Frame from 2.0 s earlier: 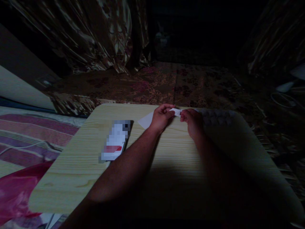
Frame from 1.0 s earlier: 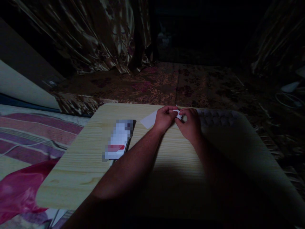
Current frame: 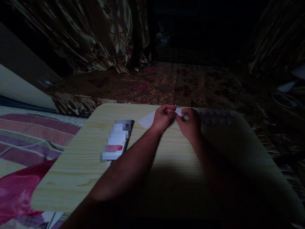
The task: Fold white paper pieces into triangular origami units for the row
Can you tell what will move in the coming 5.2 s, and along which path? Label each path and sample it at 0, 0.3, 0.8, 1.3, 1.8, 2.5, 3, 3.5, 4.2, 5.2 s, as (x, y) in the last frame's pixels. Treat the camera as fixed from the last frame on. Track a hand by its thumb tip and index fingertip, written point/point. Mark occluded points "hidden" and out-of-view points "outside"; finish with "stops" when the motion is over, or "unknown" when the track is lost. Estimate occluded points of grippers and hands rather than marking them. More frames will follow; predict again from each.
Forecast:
small folded white origami unit: (179, 112) (178, 112) (177, 112) (173, 116) (174, 115) (176, 114) (176, 114) (177, 114) (178, 113) (188, 106)
left hand: (177, 114)/(175, 108) (176, 114)/(174, 108) (172, 108)/(173, 108) (173, 110)/(169, 113) (170, 110)/(172, 110) (175, 111)/(174, 111) stops
right hand: (178, 116)/(182, 114) (179, 116)/(182, 114) (177, 117)/(180, 114) (175, 120)/(176, 118) (175, 119)/(177, 117) (177, 117)/(181, 114) (177, 118)/(181, 114) (178, 117)/(181, 113) (179, 116)/(182, 113) (189, 108)/(192, 108)

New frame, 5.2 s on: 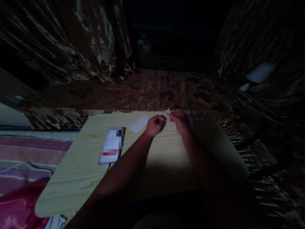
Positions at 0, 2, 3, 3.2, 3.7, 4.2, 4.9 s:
small folded white origami unit: (169, 112) hidden hidden (210, 120) stops

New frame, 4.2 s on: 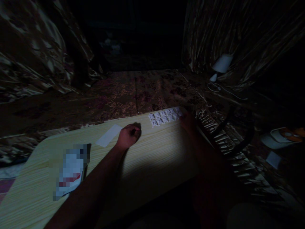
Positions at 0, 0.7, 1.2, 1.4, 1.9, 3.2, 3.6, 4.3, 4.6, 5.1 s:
white rectangular paper piece: (109, 135) (109, 135) (109, 135) (109, 135) (118, 130) (125, 128) (126, 128) stops
left hand: (138, 131)/(139, 131) (138, 132)/(140, 133) (121, 138)/(123, 136) (116, 138)/(117, 135) (110, 139)/(105, 133) (116, 138)/(110, 134) (116, 138)/(110, 134) (117, 138)/(111, 135) (117, 137)/(111, 133) (116, 133)/(115, 130)
right hand: (182, 117)/(183, 115) (171, 123)/(172, 120) (136, 133)/(137, 130) (133, 131)/(135, 130) (135, 130)/(137, 129) (134, 132)/(135, 131) stops

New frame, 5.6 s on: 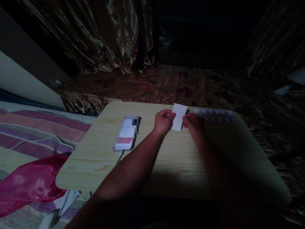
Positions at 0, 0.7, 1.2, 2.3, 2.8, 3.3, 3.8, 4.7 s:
white rectangular paper piece: (179, 117) (180, 119) (180, 121) (179, 121) (179, 122) (179, 124) stops
left hand: (176, 113)/(174, 115) (177, 113)/(176, 115) (181, 115)/(179, 114) (173, 114)/(173, 108) (173, 114)/(172, 111) (171, 115)/(173, 112) stops
right hand: (182, 116)/(183, 118) (184, 116)/(184, 116) (182, 117)/(182, 116) (182, 119)/(181, 116) (181, 121)/(179, 115) stops

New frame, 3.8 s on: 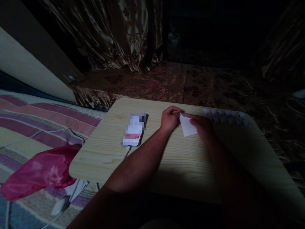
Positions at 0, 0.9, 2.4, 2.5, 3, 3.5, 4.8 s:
white rectangular paper piece: (188, 125) (187, 125) (188, 123) (188, 123) (187, 123) (186, 119) (189, 119)
left hand: (180, 114)/(181, 112) (180, 114)/(180, 112) (182, 111)/(178, 109) (184, 110)/(180, 113) (187, 115)/(184, 117) (185, 114)/(182, 116) (191, 119)/(187, 123)
right hand: (189, 120)/(186, 115) (189, 121)/(186, 113) (191, 119)/(186, 115) (192, 118)/(187, 113) (190, 119)/(186, 114) (191, 117)/(189, 112) (191, 118)/(191, 123)

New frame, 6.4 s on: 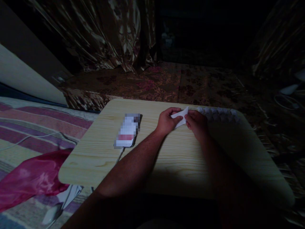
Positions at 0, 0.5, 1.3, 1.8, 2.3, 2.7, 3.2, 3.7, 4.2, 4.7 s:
right hand: (185, 115)/(184, 113) (184, 116)/(186, 107) (184, 116)/(186, 108) (183, 117)/(186, 108) (183, 116)/(185, 118) (183, 116)/(185, 118) (185, 114)/(187, 117) (188, 113)/(189, 115) (188, 113)/(189, 114) (188, 113)/(189, 117)

